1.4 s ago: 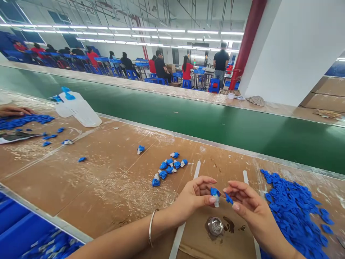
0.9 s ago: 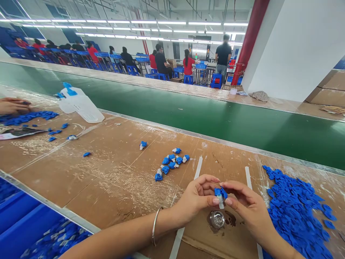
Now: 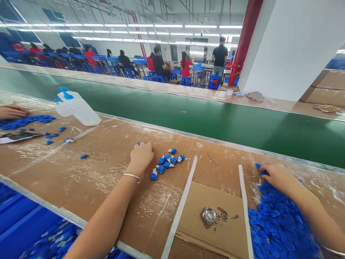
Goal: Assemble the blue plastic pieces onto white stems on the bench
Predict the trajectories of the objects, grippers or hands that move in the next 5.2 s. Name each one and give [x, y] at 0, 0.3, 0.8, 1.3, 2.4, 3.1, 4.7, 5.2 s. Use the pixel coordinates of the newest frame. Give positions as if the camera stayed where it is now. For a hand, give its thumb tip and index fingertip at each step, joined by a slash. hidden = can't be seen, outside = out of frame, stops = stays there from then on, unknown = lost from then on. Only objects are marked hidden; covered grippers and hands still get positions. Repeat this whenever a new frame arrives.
blue-capped white stem: [164, 162] [138, 146] [138, 146] [138, 146] [138, 146] hidden hidden hidden
blue-capped white stem: [172, 151] [172, 151] [174, 147] [194, 162] [209, 189] [160, 141] hidden hidden
small blue plastic piece: hidden [261, 167] [260, 173] [211, 217] [213, 185] hidden hidden hidden
left hand: [149, 151]/[151, 148] [165, 147]/[168, 145] [177, 149]/[178, 147] [199, 165]/[200, 159] [209, 189]/[208, 176] [162, 141]/[163, 139] [186, 162]/[190, 157] [193, 165]/[194, 159]
right hand: [266, 174]/[261, 173] [264, 173]/[261, 180] [259, 173]/[254, 174] [217, 222]/[201, 213] [215, 191]/[211, 188] [269, 230]/[275, 200] unknown

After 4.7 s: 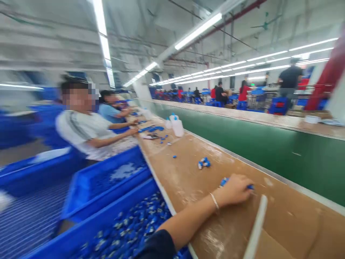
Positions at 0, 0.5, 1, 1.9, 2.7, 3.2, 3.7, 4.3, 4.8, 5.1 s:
blue-capped white stem: [250, 188] [257, 192] [265, 197] [307, 248] [299, 228] [246, 187] [220, 166] stops
blue-capped white stem: [239, 183] [239, 183] [239, 183] [239, 183] [239, 183] [239, 183] [239, 182] [278, 216] [303, 245] outside
small blue plastic piece: hidden hidden outside [321, 256] [291, 227] hidden hidden hidden hidden hidden
left hand: [251, 192]/[255, 188] [264, 201]/[262, 193] [273, 200]/[266, 192] outside/[297, 231] [284, 226]/[284, 213] [216, 165]/[218, 165] [239, 186]/[240, 183] [280, 209]/[279, 216] [300, 236]/[297, 236] [309, 256]/[306, 252]

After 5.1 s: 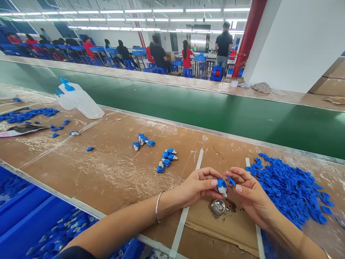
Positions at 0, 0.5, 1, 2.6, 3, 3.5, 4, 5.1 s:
blue-capped white stem: [222, 187] [221, 186] [205, 158] hidden hidden hidden hidden hidden
blue-capped white stem: [171, 151] [171, 151] [171, 151] [186, 150] [204, 162] [214, 177] [217, 184] hidden
small blue plastic piece: [231, 181] [224, 185] [206, 158] hidden hidden hidden hidden hidden
small blue plastic piece: hidden hidden hidden [229, 200] [219, 210] [229, 183] [224, 182] hidden
left hand: [220, 184]/[220, 180] [220, 183]/[218, 180] [205, 159]/[204, 156] [188, 153]/[192, 145] [208, 167]/[208, 158] [218, 184]/[218, 172] [222, 194]/[220, 179] [156, 144]/[163, 141]
right hand: [235, 187]/[232, 170] [226, 189]/[223, 184] [239, 168]/[231, 161] [231, 207]/[226, 193] [225, 214]/[211, 210] [231, 189]/[230, 176] [225, 189]/[227, 184] [249, 171]/[246, 173]

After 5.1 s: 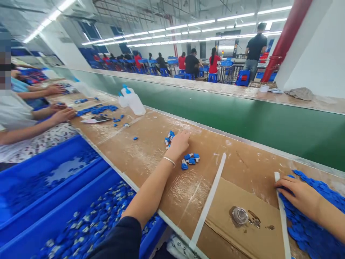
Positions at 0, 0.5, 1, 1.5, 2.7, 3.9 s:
blue-capped white stem: [196, 157] [203, 155] [209, 153] [225, 163] [241, 185] hidden
small blue plastic piece: hidden hidden [259, 188] [242, 217] [243, 184] hidden
left hand: [183, 141]/[189, 140] [207, 162]/[198, 156] [211, 158]/[214, 155] [230, 165]/[229, 159] [246, 192]/[239, 179] [193, 161]/[193, 158]

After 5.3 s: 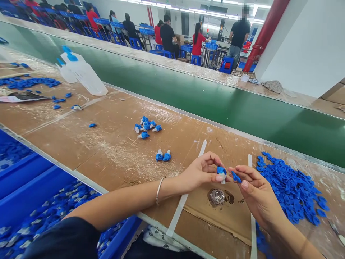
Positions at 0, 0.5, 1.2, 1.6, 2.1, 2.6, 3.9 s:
blue-capped white stem: [167, 156] [167, 156] [167, 156] [167, 156] [183, 158] [197, 160] [227, 174]
small blue plastic piece: [236, 177] [228, 176] hidden hidden hidden hidden hidden
small blue plastic piece: hidden hidden hidden hidden hidden [238, 176] [230, 180]
left hand: [226, 181]/[219, 166] [226, 187]/[217, 169] [176, 136]/[184, 135] [165, 135]/[164, 129] [172, 158]/[170, 154] [196, 164]/[203, 158] [226, 174]/[226, 180]
right hand: [240, 181]/[237, 168] [229, 181]/[229, 174] [255, 173]/[248, 170] [254, 171]/[252, 172] [253, 180]/[245, 183] [239, 178]/[232, 172] [231, 186]/[232, 171]

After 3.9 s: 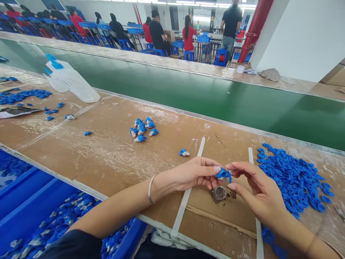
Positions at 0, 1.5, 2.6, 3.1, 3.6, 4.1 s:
blue-capped white stem: [221, 173] hidden [164, 139] stops
blue-capped white stem: [184, 153] [184, 153] [190, 152] [191, 141] [187, 139] [219, 176]
small blue plastic piece: hidden hidden [233, 170] [231, 175] [229, 180] [231, 176]
left hand: [224, 171]/[225, 176] [175, 137]/[177, 139] [187, 155]/[190, 153] [189, 144]/[193, 141] [190, 144]/[188, 144] [222, 183]/[225, 161]
right hand: [231, 182]/[230, 167] [247, 159]/[242, 158] [235, 173]/[227, 166] [231, 198]/[214, 192] [233, 181]/[226, 169] [232, 180]/[237, 161]

